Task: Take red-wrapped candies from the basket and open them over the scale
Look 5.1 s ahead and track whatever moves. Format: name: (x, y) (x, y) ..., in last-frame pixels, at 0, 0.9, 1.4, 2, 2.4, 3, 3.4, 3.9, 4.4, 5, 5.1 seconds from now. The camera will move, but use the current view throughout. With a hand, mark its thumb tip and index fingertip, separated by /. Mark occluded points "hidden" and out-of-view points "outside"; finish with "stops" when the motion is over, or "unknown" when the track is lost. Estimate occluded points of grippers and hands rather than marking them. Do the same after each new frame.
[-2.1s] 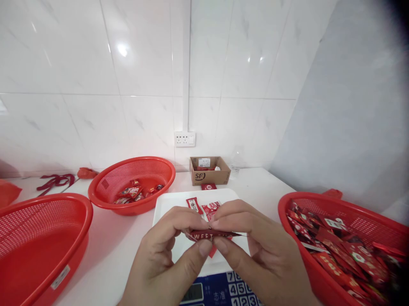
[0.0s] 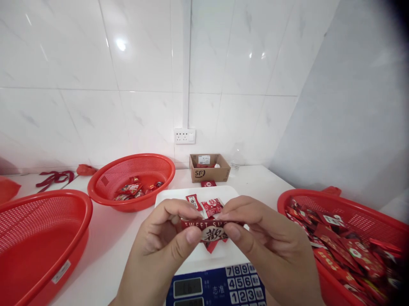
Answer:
dark red Sweet Sugar candy packet: (211, 230) (219, 236) (212, 216) (212, 227) (210, 245) (213, 244) (213, 243) (206, 239) stops
left hand: (200, 223)/(197, 218) (215, 230)/(206, 233) (204, 217)/(205, 228) (211, 231)/(221, 220) (219, 249)/(223, 239) (211, 253)/(219, 241) (207, 246)/(215, 240) (219, 240)/(218, 231) (214, 239)/(216, 231) (204, 234)/(209, 230) (200, 231)/(207, 226)
right hand: (223, 225)/(221, 227) (218, 216)/(223, 241) (210, 212)/(203, 216) (219, 230)/(217, 226) (231, 255)/(223, 238) (233, 255)/(234, 254) (238, 248)/(238, 245) (219, 237)/(218, 240) (217, 241)/(218, 238) (221, 233)/(222, 234) (226, 230)/(225, 232)

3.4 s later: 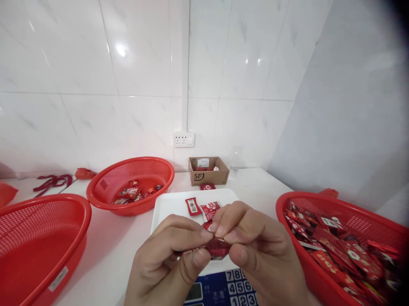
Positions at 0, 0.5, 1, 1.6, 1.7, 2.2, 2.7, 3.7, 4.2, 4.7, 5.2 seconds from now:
dark red Sweet Sugar candy packet: (211, 247) (204, 243) (203, 242) (202, 241) (204, 242) (208, 246) (205, 225) (209, 224) (214, 223) (209, 217) (195, 221)
left hand: (205, 250)/(213, 244) (216, 244)/(215, 234) (212, 243)/(214, 235) (202, 238)/(207, 234) (199, 235)/(205, 230) (191, 237)/(201, 245) (219, 229)/(220, 215) (222, 241)/(225, 239) (218, 235)/(213, 248) (204, 216)/(212, 237) (188, 212)/(181, 233)
right hand: (234, 252)/(234, 248) (217, 241)/(215, 244) (214, 244)/(215, 242) (219, 237)/(220, 238) (223, 234)/(222, 236) (232, 232)/(226, 236) (233, 209)/(230, 220) (213, 219)/(217, 247) (214, 216)/(210, 227) (211, 207)/(213, 233) (240, 189)/(236, 186)

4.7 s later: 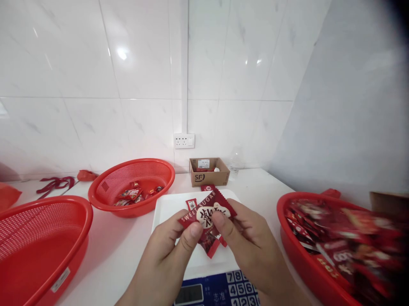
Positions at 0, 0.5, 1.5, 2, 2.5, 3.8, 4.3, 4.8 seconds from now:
dark red Sweet Sugar candy packet: (208, 217) (195, 221) (200, 223) stops
red plastic basket: (132, 187) (132, 187) (132, 187) (113, 191) (83, 197) (27, 221) stops
red plastic basket: (36, 251) (36, 251) (36, 251) (36, 251) (36, 251) hidden hidden (145, 166)
left hand: (203, 216)/(211, 237) (189, 213)/(182, 233) (183, 208)/(181, 191) unknown
right hand: (210, 208)/(213, 233) (239, 190)/(235, 187) (274, 192)/(266, 191) (272, 195)/(264, 195) (263, 197)/(255, 198) (245, 200)/(238, 205) (242, 200)/(235, 205) (246, 206)/(239, 213)

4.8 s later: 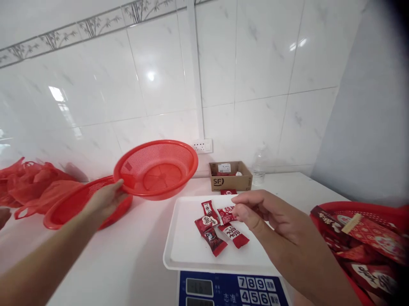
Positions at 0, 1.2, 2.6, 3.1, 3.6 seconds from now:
red plastic basket: (157, 171) (162, 187) stops
bunch of small red candies: (222, 227) (222, 227) hidden hidden (205, 189)
left hand: (119, 175)/(122, 175) (146, 192)/(139, 187) unknown
right hand: (237, 206)/(231, 211) (245, 204)/(238, 208) (248, 203)/(242, 205) (247, 204)/(238, 204) (251, 207)/(245, 207)

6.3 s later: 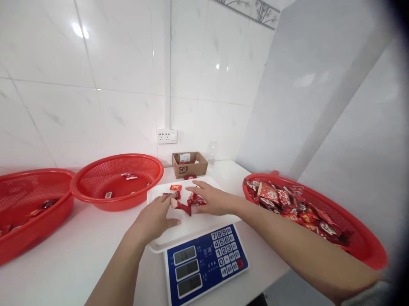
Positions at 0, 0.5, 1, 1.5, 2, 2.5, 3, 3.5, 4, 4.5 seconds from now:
red polka-dot candy packet: (197, 201) (199, 204) (205, 205) (214, 185) (189, 186) (186, 191) (189, 195) (175, 185) (169, 182) (177, 185)
long narrow red candy packet: (183, 207) (179, 212) (175, 201) (170, 188) (172, 183) (176, 177) (193, 182) (171, 172) (165, 169) (171, 171)
red candy packet with green flower: (192, 198) (194, 202) (194, 202) (194, 202) (194, 202) (194, 202) (194, 202) (194, 202) (193, 197) (203, 188)
left hand: (179, 219)/(180, 204) (177, 214)/(179, 193) (170, 201)/(172, 209) (172, 184)/(173, 187) (172, 181)/(175, 180) (182, 185)/(184, 194) (194, 194)/(195, 199) (170, 179)/(174, 188) (166, 177)/(160, 166) (176, 180)/(174, 174)
right hand: (191, 213)/(183, 187) (200, 202)/(199, 200) (202, 210)/(197, 197) (210, 187)/(209, 175) (186, 194)/(184, 168) (185, 189)/(190, 203) (193, 190)/(205, 207) (202, 185)/(197, 186) (193, 198)/(191, 203) (197, 188)/(194, 187)

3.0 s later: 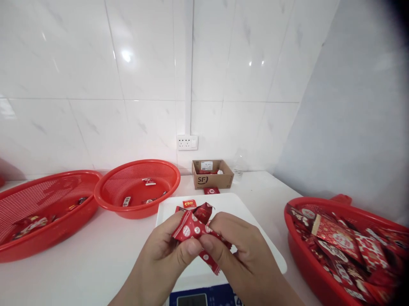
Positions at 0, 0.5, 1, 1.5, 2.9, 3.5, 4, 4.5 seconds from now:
red polka-dot candy packet: (195, 233) (176, 214) (171, 208) (183, 211) (200, 242) (207, 258) (216, 259) (207, 256)
long narrow red candy packet: (203, 213) (173, 195) (167, 189) (178, 190) (195, 209) (205, 215) (202, 217) hidden
red candy packet with green flower: (209, 229) (209, 229) (208, 222) (219, 221) (219, 220) (226, 229) (221, 228) (213, 224)
left hand: (200, 236)/(204, 239) (169, 207)/(176, 216) (167, 201)/(163, 184) (182, 204)/(181, 194) (203, 224)/(212, 234) (206, 229)/(211, 253) (220, 246)/(228, 246) (214, 234)/(221, 245)
right hand: (199, 229)/(218, 258) (218, 214)/(213, 212) (209, 223)/(205, 230) (210, 220)/(207, 216) (196, 233)/(196, 240) (201, 241)/(204, 247) (206, 233)/(207, 250) (196, 250)/(201, 252)

